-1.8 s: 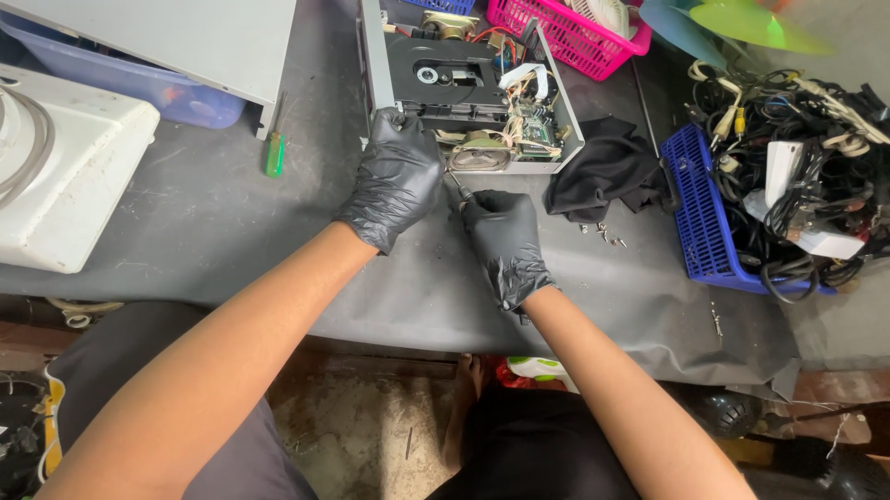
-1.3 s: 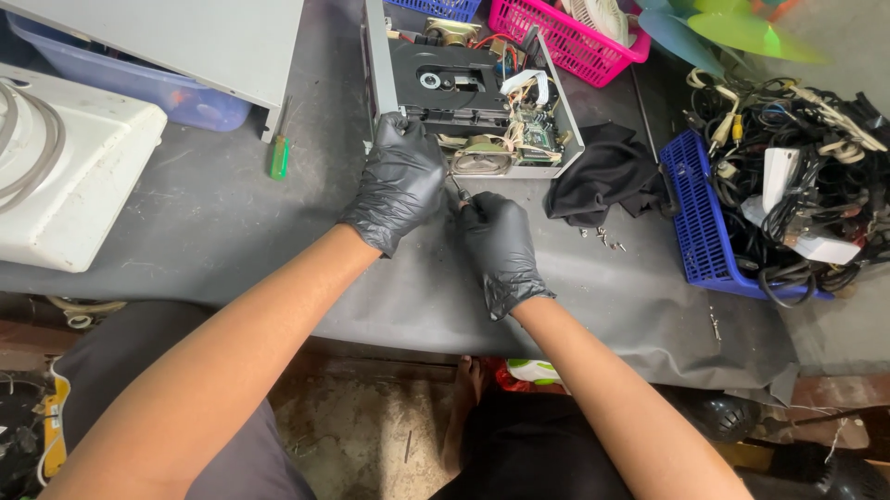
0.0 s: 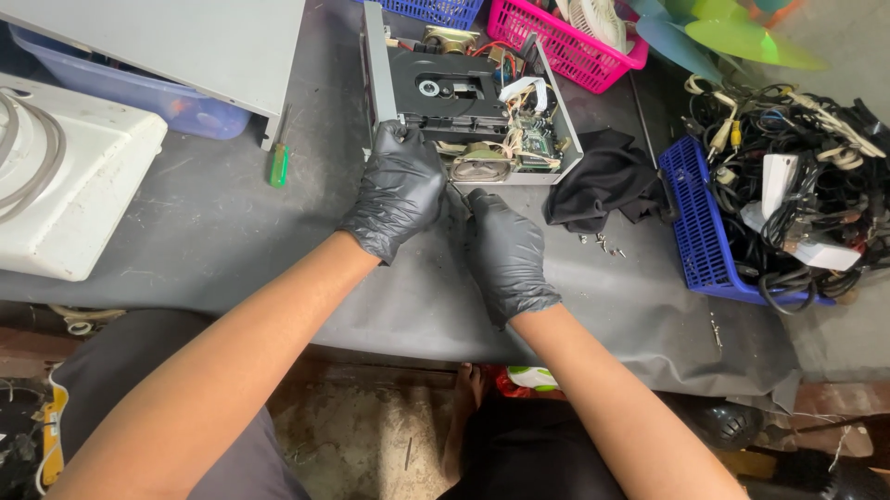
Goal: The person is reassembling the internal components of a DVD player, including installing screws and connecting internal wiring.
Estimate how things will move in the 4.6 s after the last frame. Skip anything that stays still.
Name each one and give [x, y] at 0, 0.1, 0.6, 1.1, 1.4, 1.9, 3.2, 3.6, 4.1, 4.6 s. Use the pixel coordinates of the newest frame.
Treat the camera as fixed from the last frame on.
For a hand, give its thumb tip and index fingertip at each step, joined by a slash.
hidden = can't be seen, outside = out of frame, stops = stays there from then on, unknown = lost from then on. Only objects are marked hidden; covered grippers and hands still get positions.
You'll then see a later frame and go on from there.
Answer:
left hand: [456, 171]/[439, 177] [455, 172]/[439, 177] [443, 171]/[429, 175] [427, 158]/[421, 162] [428, 154]/[418, 158] [424, 165]/[417, 172] [434, 174]/[421, 176] [430, 174]/[419, 176] [425, 172]/[419, 170] [429, 165]/[413, 173]
right hand: [475, 222]/[470, 207] [472, 226]/[469, 205] [470, 227]/[467, 207] [463, 218]/[464, 207] [456, 206]/[460, 209] [454, 211]/[454, 209] [454, 209]/[465, 201] [458, 209]/[461, 209] [451, 224]/[461, 200] [472, 218]/[468, 192]

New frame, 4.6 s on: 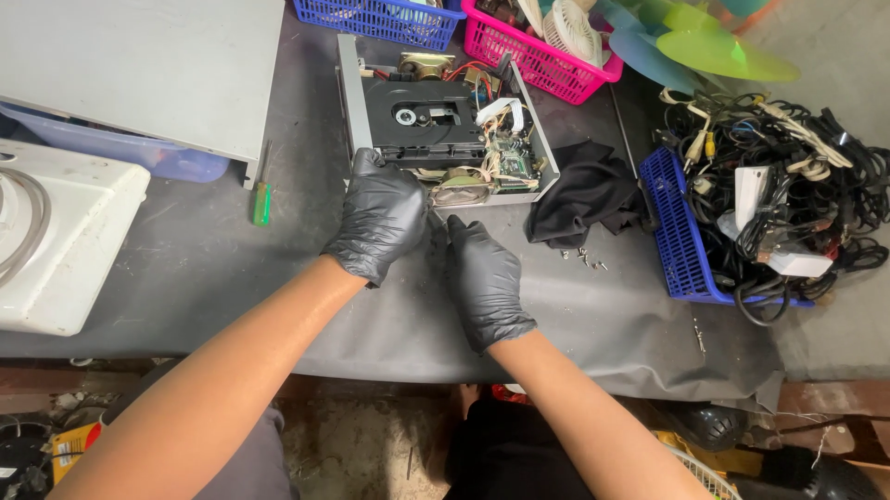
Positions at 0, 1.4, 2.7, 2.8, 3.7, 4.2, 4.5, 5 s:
left hand: [410, 196]/[396, 204] [415, 196]/[401, 206] [427, 196]/[401, 209] [425, 197]/[396, 209] [420, 192]/[405, 202] [432, 194]/[401, 207] [422, 188]/[401, 206] [437, 204]/[400, 207]
right hand: [455, 245]/[450, 219] [444, 232]/[444, 237] [440, 235]/[441, 231] [447, 240]/[451, 235] [453, 246]/[449, 233] [446, 240]/[444, 212] [441, 243]/[447, 231] [450, 244]/[453, 229]

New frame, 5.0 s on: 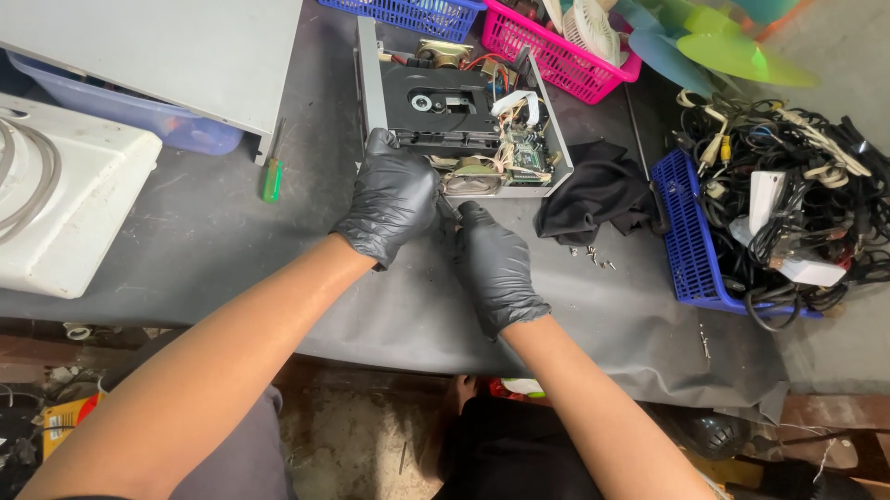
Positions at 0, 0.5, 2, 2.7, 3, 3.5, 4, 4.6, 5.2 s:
left hand: [446, 193]/[409, 194] [440, 184]/[409, 190] [422, 168]/[402, 182] [416, 168]/[398, 193] [424, 147]/[408, 170] [440, 170]/[415, 187] [427, 171]/[415, 185] [425, 169]/[404, 187] [430, 171]/[414, 187]

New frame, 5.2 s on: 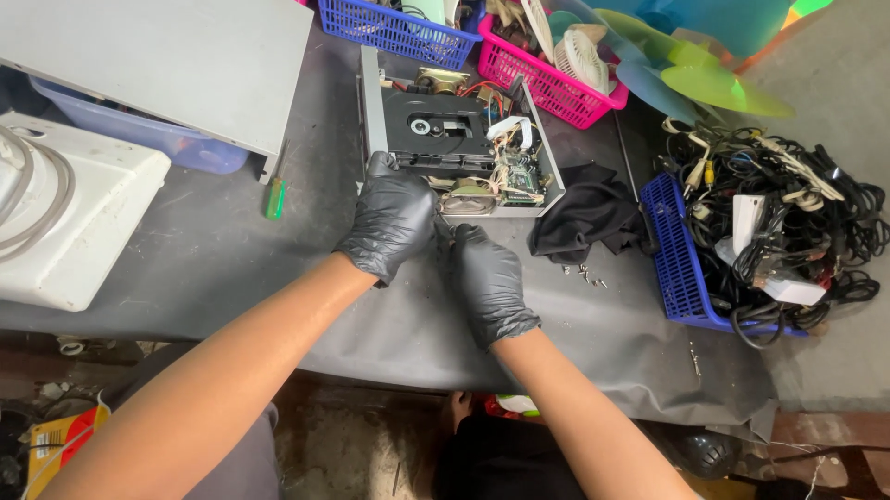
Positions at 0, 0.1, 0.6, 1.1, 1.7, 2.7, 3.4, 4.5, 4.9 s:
right hand: [454, 245]/[459, 242] [447, 245]/[454, 242] [448, 252]/[450, 238] [448, 252]/[454, 228] [459, 244]/[457, 223] [461, 246]/[459, 231] [448, 248]/[453, 238] [451, 251]/[457, 244] [450, 248]/[453, 233]

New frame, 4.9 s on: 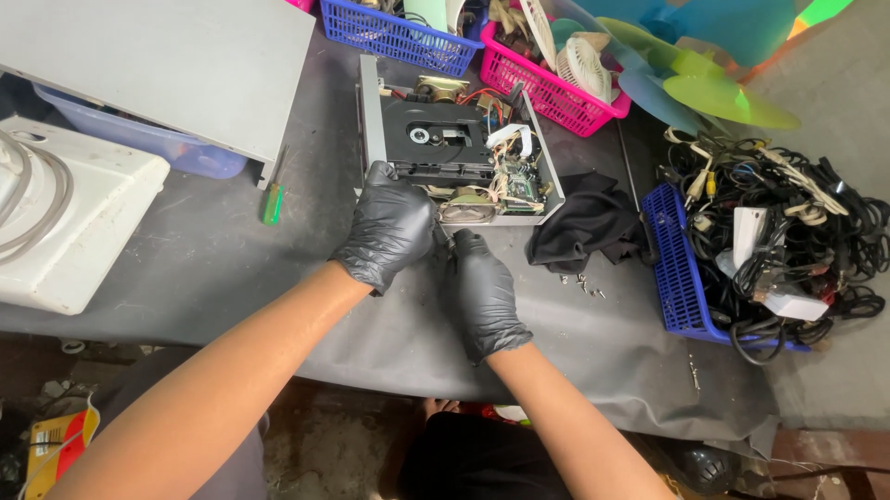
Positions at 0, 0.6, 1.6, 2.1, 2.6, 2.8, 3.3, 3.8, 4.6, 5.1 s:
black and orange screwdriver: [449, 244] [451, 242] [439, 243] [464, 248] [384, 206] [348, 194] [329, 200] [329, 234] hidden hidden
left hand: [425, 209]/[410, 223] [425, 214]/[410, 225] [434, 211]/[412, 226] [428, 217]/[425, 211] [359, 191]/[372, 187] [301, 178]/[309, 184] [326, 203]/[350, 196] [325, 204]/[329, 196] [392, 182]/[364, 137] [365, 170]/[344, 135]
right hand: [449, 259]/[452, 244] [449, 251]/[452, 242] [441, 264]/[447, 261] [464, 252]/[466, 244] [387, 216]/[389, 200] [365, 209]/[371, 192] [351, 219]/[357, 223] [337, 260]/[340, 224] [549, 201]/[553, 181] [523, 227]/[534, 214]

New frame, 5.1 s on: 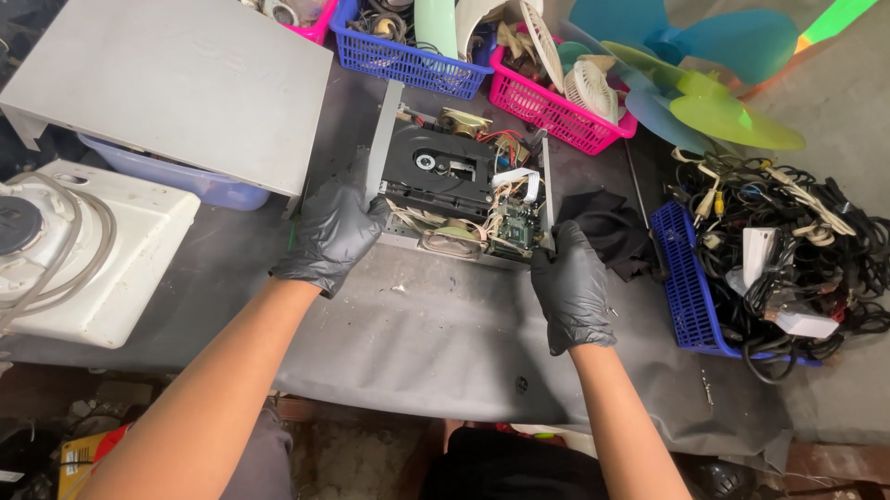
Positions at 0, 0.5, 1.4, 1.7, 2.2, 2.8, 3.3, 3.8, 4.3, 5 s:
small silver screw: hidden hidden hidden hidden hidden hidden hidden hidden [607, 310] [599, 283]
left hand: [387, 201]/[365, 167] [393, 200]/[364, 198] [438, 241]/[451, 215] [425, 239]/[444, 213] [423, 238]/[439, 218] [443, 239]/[452, 198] [452, 246]/[456, 193] [570, 297]/[582, 251] [558, 300]/[570, 274] [581, 280]/[578, 280]
right hand: [540, 251]/[549, 238] [544, 253]/[546, 248] [483, 258]/[485, 226] [483, 260]/[485, 228] [483, 264]/[483, 234] [529, 250]/[543, 211] [519, 268]/[536, 231] [616, 304]/[615, 291] [608, 314]/[607, 304] [592, 283]/[594, 280]

